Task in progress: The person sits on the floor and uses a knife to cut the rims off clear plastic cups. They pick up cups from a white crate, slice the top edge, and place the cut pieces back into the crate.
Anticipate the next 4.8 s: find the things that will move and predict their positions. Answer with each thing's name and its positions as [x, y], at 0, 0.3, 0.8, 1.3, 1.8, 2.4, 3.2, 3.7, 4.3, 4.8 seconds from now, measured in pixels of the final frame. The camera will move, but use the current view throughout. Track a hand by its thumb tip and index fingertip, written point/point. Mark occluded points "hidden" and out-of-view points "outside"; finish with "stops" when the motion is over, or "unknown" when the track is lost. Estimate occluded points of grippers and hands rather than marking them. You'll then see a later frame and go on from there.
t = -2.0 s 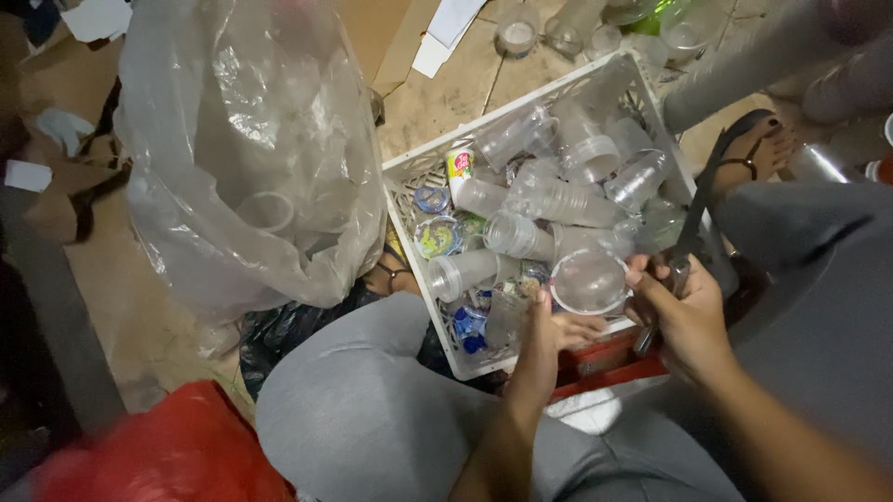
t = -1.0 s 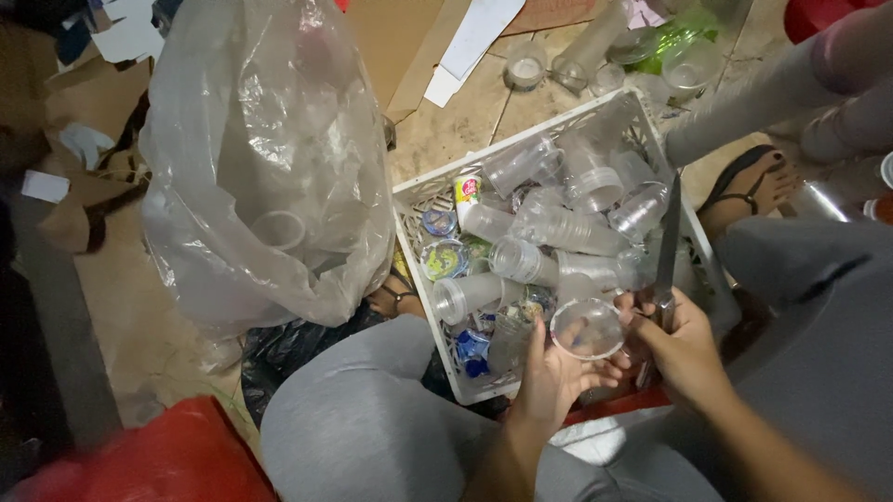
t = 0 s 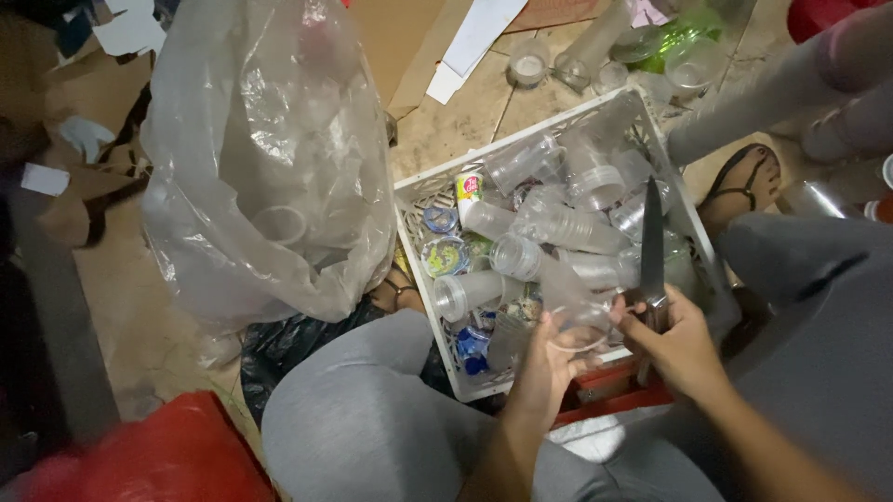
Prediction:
kitchen knife: [652, 279] [611, 303] [584, 328] [584, 326] [582, 329] [586, 329] [601, 317] [618, 304] [616, 302] [664, 282]
clear plastic cup: [572, 310] [485, 286] [476, 277] [497, 282] [492, 283] [521, 283] [487, 294] [536, 309] [535, 310] [515, 300]
left hand: [544, 311]/[585, 305] [479, 311]/[492, 291] [485, 317]/[487, 298] [481, 314]/[500, 294] [479, 310]/[469, 292] [504, 315]/[528, 297] [511, 325]/[500, 294] [576, 359]/[550, 302] [577, 358]/[548, 310] [501, 331]/[535, 300]
right hand: [617, 319]/[626, 307] [633, 311]/[617, 302] [596, 335]/[590, 339] [596, 334]/[592, 340] [597, 337]/[591, 345] [596, 338]/[590, 342] [589, 352]/[588, 331] [593, 342]/[596, 337] [597, 334]/[595, 335] [628, 303]/[630, 302]

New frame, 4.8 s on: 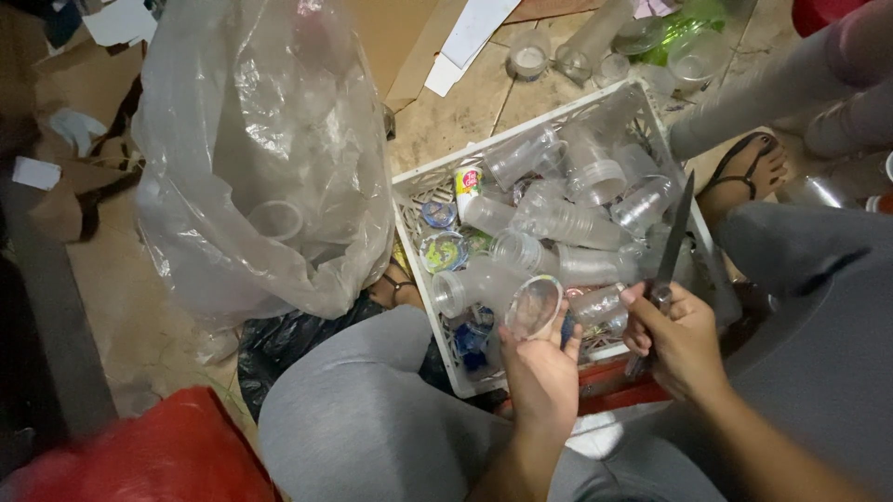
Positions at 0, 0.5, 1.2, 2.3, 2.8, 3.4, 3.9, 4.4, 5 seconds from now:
kitchen knife: [664, 276] [644, 279] [647, 278] [653, 279] [654, 278] [670, 269] [674, 307] [677, 302] [688, 295]
clear plastic cup: [513, 294] [535, 285] [557, 290] [568, 295] [571, 296] [543, 286] [558, 291] [599, 306] [610, 300]
left hand: [499, 326]/[534, 294] [560, 324]/[536, 309] [585, 331]/[537, 299] [603, 342]/[528, 299] [594, 338]/[532, 301] [575, 328]/[530, 297] [576, 331]/[506, 287] [597, 356]/[536, 277] [602, 355]/[506, 285]
right hand: [628, 297]/[630, 296] [614, 311]/[610, 297] [617, 306]/[610, 295] [629, 301]/[630, 313] [631, 307]/[628, 310] [641, 287]/[639, 290] [639, 292]/[629, 273] [643, 289]/[637, 270] [673, 280]/[666, 260]

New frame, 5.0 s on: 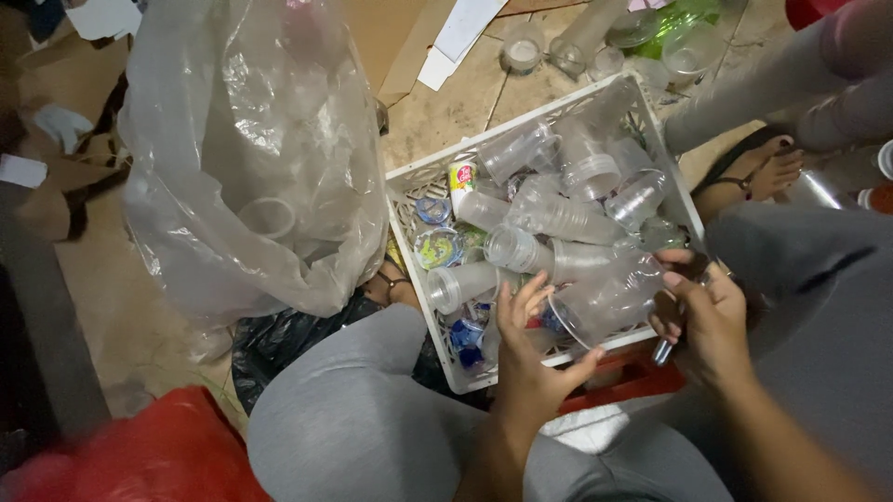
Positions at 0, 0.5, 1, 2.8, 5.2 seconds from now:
clear plastic cup: [608, 298] [598, 300] [551, 357] hidden hidden
left hand: [600, 354]/[504, 284] [584, 350]/[522, 287] [496, 323]/[517, 283] [495, 312]/[493, 272] [316, 384]/[257, 376]
right hand: [671, 278]/[665, 258] [674, 283]/[662, 259] [673, 282]/[654, 259] outside unknown

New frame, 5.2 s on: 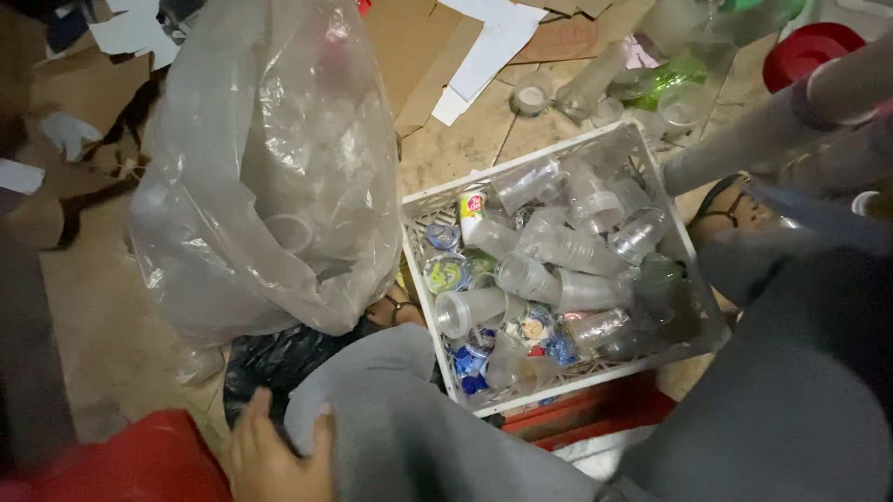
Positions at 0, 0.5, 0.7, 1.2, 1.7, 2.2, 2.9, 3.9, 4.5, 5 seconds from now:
kitchen knife: hidden hidden hidden [752, 246] [696, 252] [674, 261] [714, 200] [679, 196] [678, 195] [669, 206]
clear plastic cup with blue rim: hidden hidden hidden hidden hidden [637, 284] [615, 236] [589, 231] stops
left hand: [326, 413]/[265, 403] [422, 397]/[402, 392] [472, 433]/[437, 413] [646, 359]/[637, 366] [632, 340]/[624, 332] [609, 286]/[598, 283] [547, 239]/[557, 251] [544, 223]/[597, 237] [544, 227]/[597, 241] [536, 228]/[579, 253]

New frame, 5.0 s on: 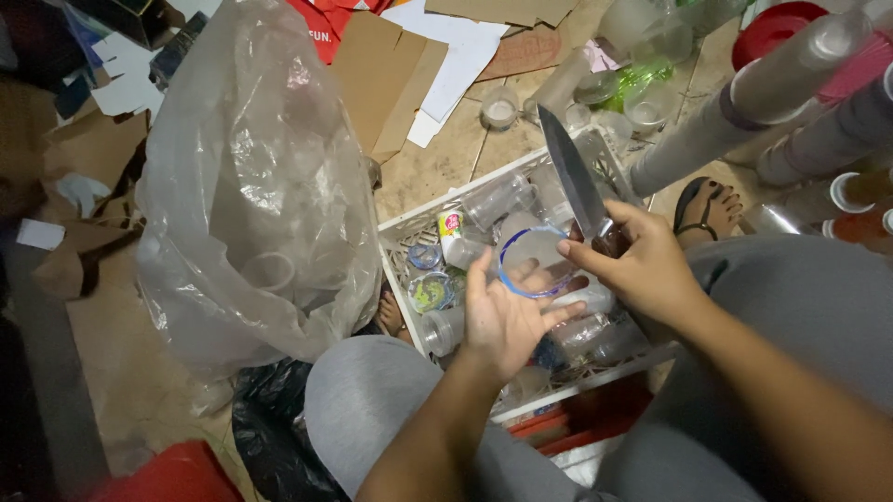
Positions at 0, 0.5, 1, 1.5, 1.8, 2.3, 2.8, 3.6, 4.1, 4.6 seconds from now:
kitchen knife: [593, 220] [607, 203] [572, 252] [570, 255] [570, 256] [569, 259] [569, 251] stops
clear plastic cup with blue rim: [530, 254] [515, 243] [495, 229] [484, 222] [485, 222] [484, 227] [488, 228] [492, 225] stops
left hand: [483, 249]/[528, 268] [483, 241]/[522, 250] [477, 237]/[515, 226] [475, 242]/[480, 218] [465, 242]/[478, 218] [471, 250]/[478, 221] [499, 252]/[478, 225] [512, 254]/[476, 236] [515, 257]/[486, 231] [519, 255]/[485, 229]
right hand: [563, 251]/[574, 236] [598, 216]/[595, 188] [577, 242]/[559, 197] [576, 244]/[555, 202] [575, 242]/[554, 204] [572, 245]/[550, 209] [572, 232]/[551, 196] stops

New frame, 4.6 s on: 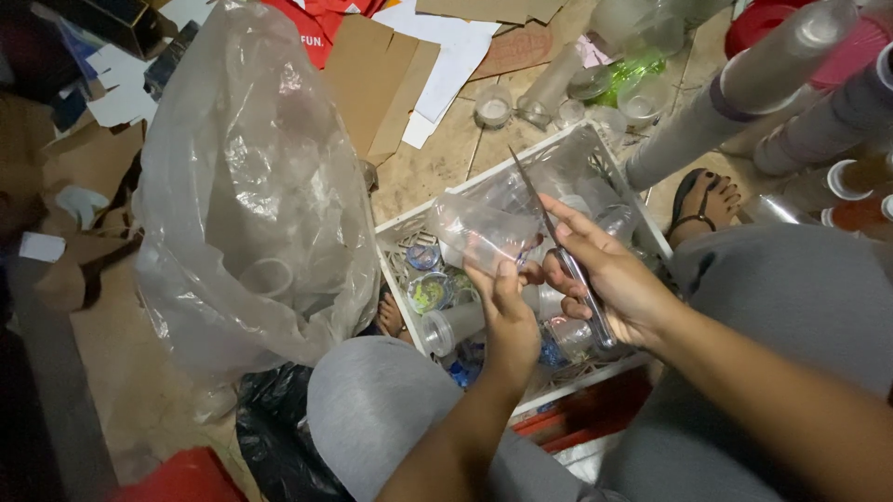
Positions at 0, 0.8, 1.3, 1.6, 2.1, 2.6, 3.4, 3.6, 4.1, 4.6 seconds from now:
kitchen knife: [561, 248] [558, 247] [555, 252] [557, 250] [569, 242] [573, 231] [560, 243] [561, 243] [564, 240] [569, 237]
left hand: [510, 259]/[476, 233] [497, 261]/[473, 232] [492, 253]/[470, 229] [492, 255]/[470, 233] [517, 256]/[483, 231] [485, 259]/[484, 228] [477, 246]/[482, 219] [480, 248]/[483, 220] [495, 248]/[490, 223] [501, 240]/[482, 216]
right hand: [562, 229]/[545, 194] [562, 229]/[544, 194] [561, 235]/[542, 201] [559, 231]/[541, 199] [571, 222]/[550, 190] [580, 215]/[561, 191] [567, 238]/[549, 188] [565, 240]/[548, 190] [569, 235]/[555, 185] [574, 231]/[556, 184]

